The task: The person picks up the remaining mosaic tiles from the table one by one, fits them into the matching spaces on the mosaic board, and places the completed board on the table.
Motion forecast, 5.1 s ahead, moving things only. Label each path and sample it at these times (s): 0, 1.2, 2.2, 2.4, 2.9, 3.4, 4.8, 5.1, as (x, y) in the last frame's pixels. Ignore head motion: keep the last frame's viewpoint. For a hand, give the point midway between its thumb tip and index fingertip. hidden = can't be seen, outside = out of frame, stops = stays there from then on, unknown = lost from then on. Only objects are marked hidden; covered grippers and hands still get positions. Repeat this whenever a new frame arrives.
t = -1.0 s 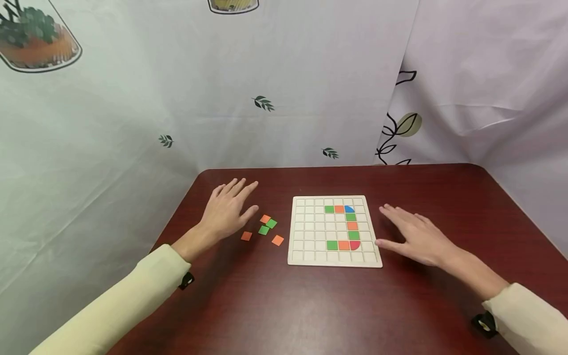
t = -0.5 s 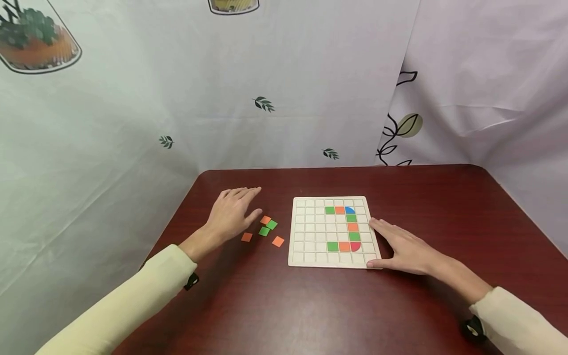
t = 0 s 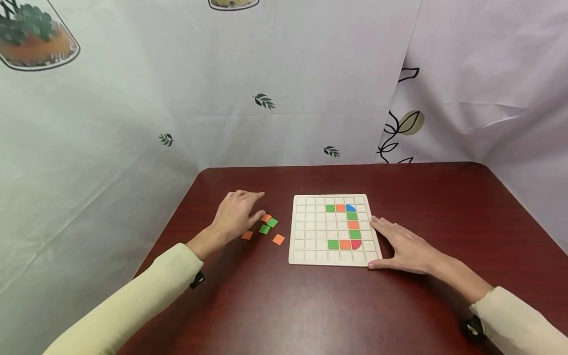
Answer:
orange square tile: (266, 218) (267, 217) (266, 219) (266, 219) (265, 218) (264, 216) (290, 197) (299, 196)
left hand: (259, 204) (262, 216) (261, 218) (261, 218) (261, 219) (258, 215) (284, 196) (294, 196)

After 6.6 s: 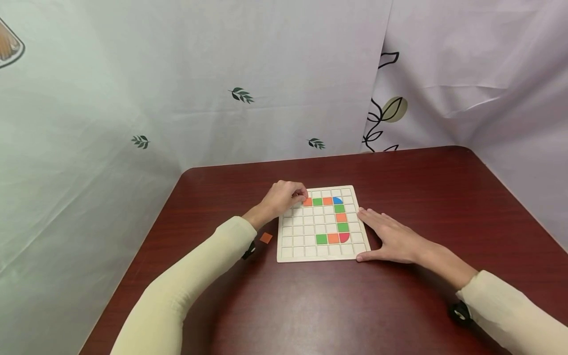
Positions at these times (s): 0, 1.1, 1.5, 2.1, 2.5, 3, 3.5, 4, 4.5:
left hand: (302, 198) (304, 201) (305, 199) (301, 189) (295, 183) (286, 181) (273, 186) (261, 196) (256, 207)

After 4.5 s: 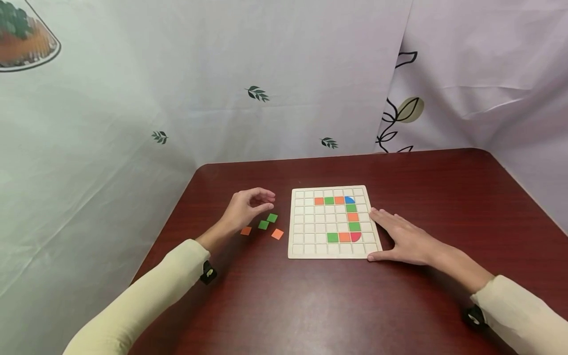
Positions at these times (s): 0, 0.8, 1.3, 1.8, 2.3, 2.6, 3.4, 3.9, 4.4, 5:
green square tile: (272, 218) (272, 218) (273, 218) (273, 218) (273, 217) (272, 219) (273, 216) (281, 210) (294, 207) (314, 209)
left hand: (269, 203) (268, 215) (268, 217) (268, 216) (268, 217) (267, 216) (268, 212) (275, 206) (288, 203) (310, 204)

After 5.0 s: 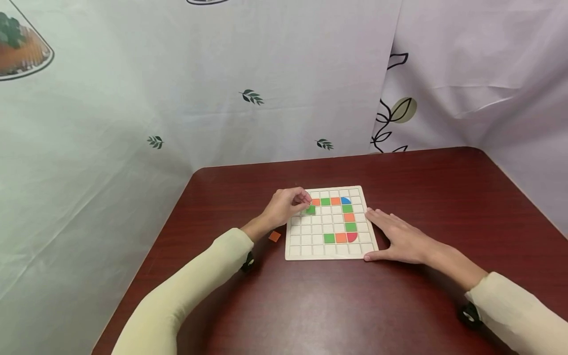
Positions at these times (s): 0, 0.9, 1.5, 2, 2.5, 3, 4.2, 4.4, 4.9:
left hand: (306, 206) (313, 207) (313, 208) (307, 200) (292, 187) (274, 181) (239, 197) (237, 202) (236, 214)

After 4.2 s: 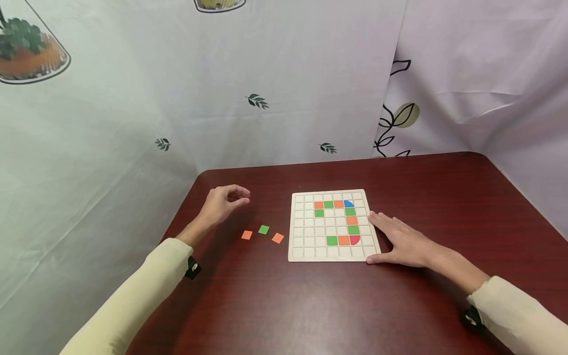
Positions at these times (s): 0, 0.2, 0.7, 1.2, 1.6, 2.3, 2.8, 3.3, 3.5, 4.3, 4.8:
left hand: (243, 199) (242, 204) (240, 215) (239, 226) (241, 231) stops

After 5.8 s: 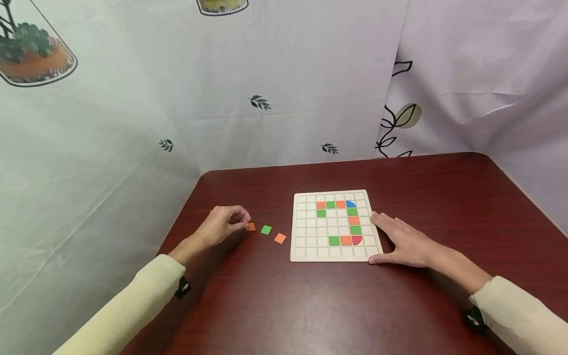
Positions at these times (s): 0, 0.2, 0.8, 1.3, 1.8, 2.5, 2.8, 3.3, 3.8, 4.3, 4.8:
orange square tile: (251, 227) (252, 224) (260, 218) (275, 217) (291, 219) (311, 219) (318, 221) stops
left hand: (243, 226) (244, 223) (253, 217) (267, 215) (285, 217) (306, 217) (314, 219) (318, 219) (318, 220) (318, 221) (315, 215)

